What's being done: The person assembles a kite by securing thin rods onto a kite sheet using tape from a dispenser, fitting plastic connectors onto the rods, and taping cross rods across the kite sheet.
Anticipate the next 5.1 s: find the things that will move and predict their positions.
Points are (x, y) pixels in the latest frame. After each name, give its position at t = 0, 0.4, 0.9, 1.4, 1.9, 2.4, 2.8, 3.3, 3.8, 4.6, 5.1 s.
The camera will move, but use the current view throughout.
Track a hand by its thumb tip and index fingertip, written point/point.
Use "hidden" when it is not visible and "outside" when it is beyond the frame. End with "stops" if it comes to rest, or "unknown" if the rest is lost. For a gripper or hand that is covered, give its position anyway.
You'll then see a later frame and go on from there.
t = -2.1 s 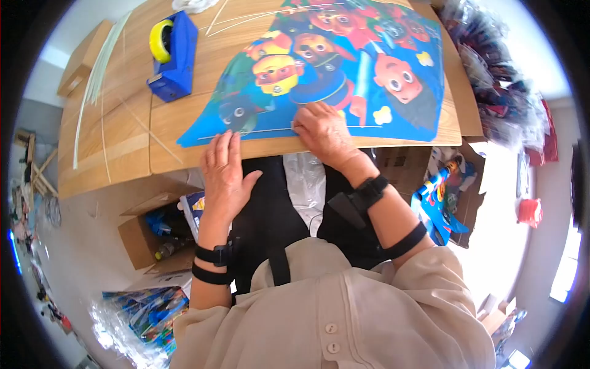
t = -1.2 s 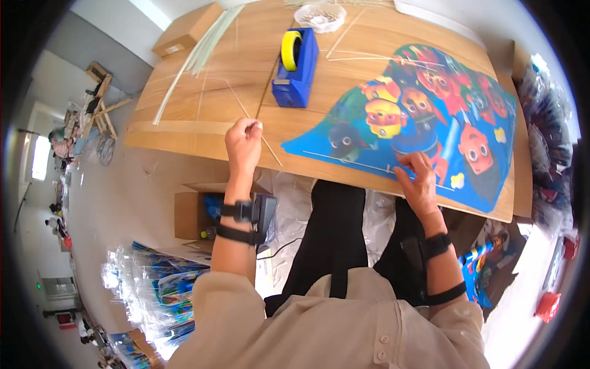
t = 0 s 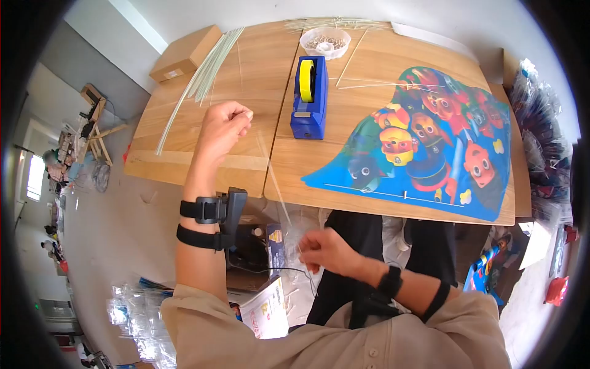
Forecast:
thin wooden stick: (279, 198) (307, 210) (302, 222) (290, 236) (310, 186) stops
long clear tape strip: hidden hidden hidden hidden hidden (303, 121) (298, 164) (284, 200) (381, 225) (406, 201) (403, 199)
left hand: (249, 111)/(251, 115) (295, 109)/(294, 112) (296, 144)/(290, 148) (294, 309)/(289, 311) (286, 311)/(284, 310) (285, 310)/(282, 308) (276, 312)/(274, 312) (268, 311)/(267, 311) (286, 248)/(286, 249) (320, 182)/(320, 181) (320, 182)/(319, 178)
right hand: (300, 255)/(302, 253) (309, 259)/(312, 263) (303, 260)/(306, 262) (295, 262)/(299, 266) (299, 166)/(300, 171) (306, 120)/(310, 121) (303, 150)/(301, 153) (299, 139)/(301, 140) (476, 178)/(476, 180) (478, 204)/(480, 210) (473, 205)/(475, 211)

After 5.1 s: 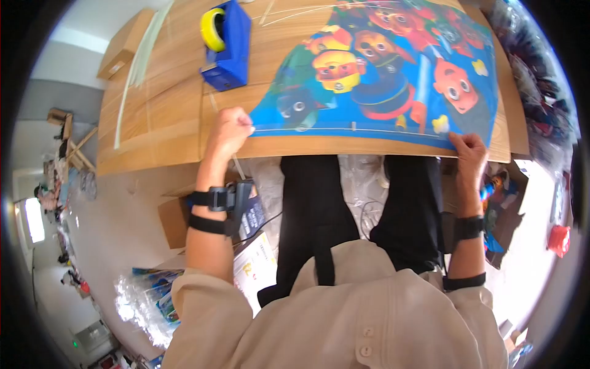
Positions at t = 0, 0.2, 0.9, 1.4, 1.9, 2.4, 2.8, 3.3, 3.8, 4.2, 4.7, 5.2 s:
left hand: (251, 130)/(249, 126) (249, 129)/(248, 125) (248, 131)/(247, 126) (248, 128)/(248, 125) (251, 127)/(248, 125) (251, 129)/(246, 126) (245, 130)/(234, 125) (349, 163)/(334, 122) (354, 167)/(349, 123) (326, 165)/(305, 125) (277, 158)/(254, 128) (206, 60)/(207, 60)
right hand: (452, 134)/(456, 142) (448, 135)/(455, 145) (441, 136)/(455, 145) (441, 137)/(454, 147) (440, 135)/(453, 146) (439, 135)/(452, 146) (439, 135)/(453, 145) (444, 138)/(455, 146) (454, 140)/(466, 149) (434, 146)/(448, 132) (398, 170)/(429, 125) (370, 158)/(373, 149)

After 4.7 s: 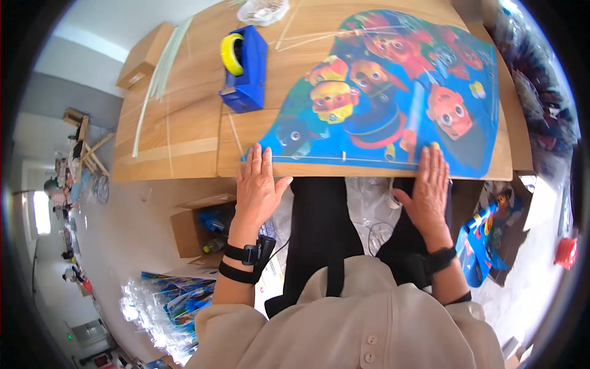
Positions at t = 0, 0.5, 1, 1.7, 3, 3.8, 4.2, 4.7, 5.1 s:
short clear tape piece: hidden hidden (225, 97) (225, 90) (341, 153) (351, 148) (351, 158) (343, 155) (337, 157)
left hand: (287, 179)/(268, 150) (225, 84)/(226, 84) (218, 97)/(212, 100) (218, 86)/(211, 85) (341, 155)/(327, 141) (350, 147)/(343, 142) (347, 147)/(340, 130) (326, 147)/(331, 156) (325, 147)/(330, 158)
right hand: (399, 191)/(428, 149) (372, 180)/(374, 172) (373, 180)/(374, 173) (378, 179)/(376, 173) (383, 184)/(384, 179) (377, 186)/(371, 170) (368, 187)/(365, 167) (357, 192)/(361, 163) (349, 193)/(348, 168)

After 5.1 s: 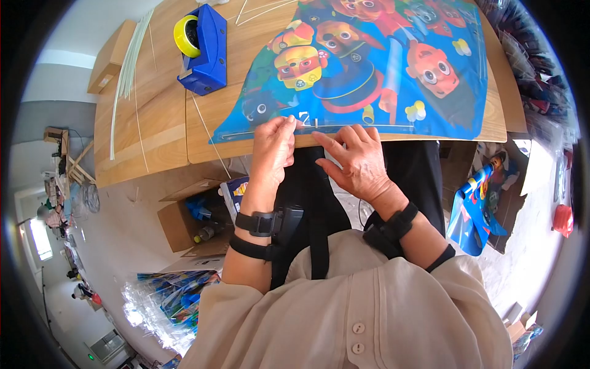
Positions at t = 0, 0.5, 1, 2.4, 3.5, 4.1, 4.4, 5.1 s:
blue cartoon kite sheet: (358, 61) (358, 61) (358, 61) (364, 55) (376, 52) (401, 47) (410, 39) (415, 35)
thin white rod with connector: (316, 126) (316, 126) (316, 126) (314, 115) (426, 40) (445, 41) (455, 37) (450, 46)
thin white rod with connector: (289, 3) (289, 3) (289, 3) (289, 3) (289, 3) outside outside (318, 114)
left hand: (292, 116)/(299, 127) (297, 130)/(296, 119) (317, 155)/(309, 115) (204, 104)/(200, 96) (279, 48)/(277, 49) (280, 1)/outside outside (303, 118)/(306, 113)
right hand: (325, 164)/(320, 136) (322, 161)/(316, 133) (330, 156)/(319, 138) (319, 132)/(330, 112) (422, 63)/(428, 70) (440, 63)/(449, 69) (450, 54)/(459, 59) (359, 118)/(366, 108)

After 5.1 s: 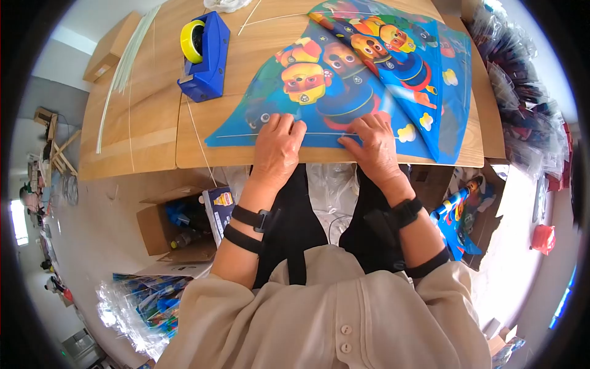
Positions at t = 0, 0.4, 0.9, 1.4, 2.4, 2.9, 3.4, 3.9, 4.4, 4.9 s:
thin wooden stick: (199, 143) (199, 143) (199, 143) (199, 143) (199, 143) (205, 148) (216, 164) (223, 177) (222, 170) (220, 153)
right hand: (346, 140)/(353, 132) (350, 143)/(355, 137) (356, 141)/(355, 136) (346, 140)/(347, 137) (325, 139)/(326, 135) (321, 141)/(326, 136) (217, 197)/(222, 199) (225, 227)/(229, 232) (227, 221)/(229, 226) (223, 198)/(226, 204)

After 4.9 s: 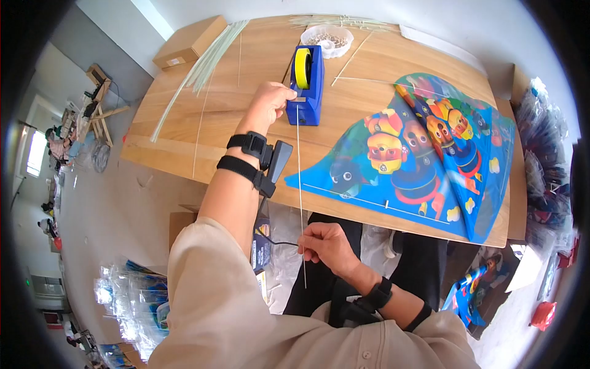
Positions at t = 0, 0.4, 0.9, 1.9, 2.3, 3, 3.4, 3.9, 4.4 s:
thin wooden stick: (301, 196) (299, 203) (287, 206) (283, 173) stops
long clear tape strip: hidden hidden hidden (295, 108) (295, 125) (303, 191) (366, 231) (387, 218) (388, 211)
left hand: (295, 93)/(292, 95) (290, 149)/(285, 151) (283, 287)/(278, 288) (276, 288)/(275, 285) (267, 287)/(267, 286) (253, 271)/(252, 272) (275, 225)/(275, 225) (297, 193)/(296, 192) (304, 184)/(304, 184)
right hand: (301, 239)/(302, 246) (299, 238)/(302, 246) (286, 238)/(290, 246) (300, 106)/(303, 110) (299, 116)/(302, 119) (356, 113)/(363, 116) (458, 223)/(462, 226) (453, 234)/(454, 238) (453, 225)/(455, 228)

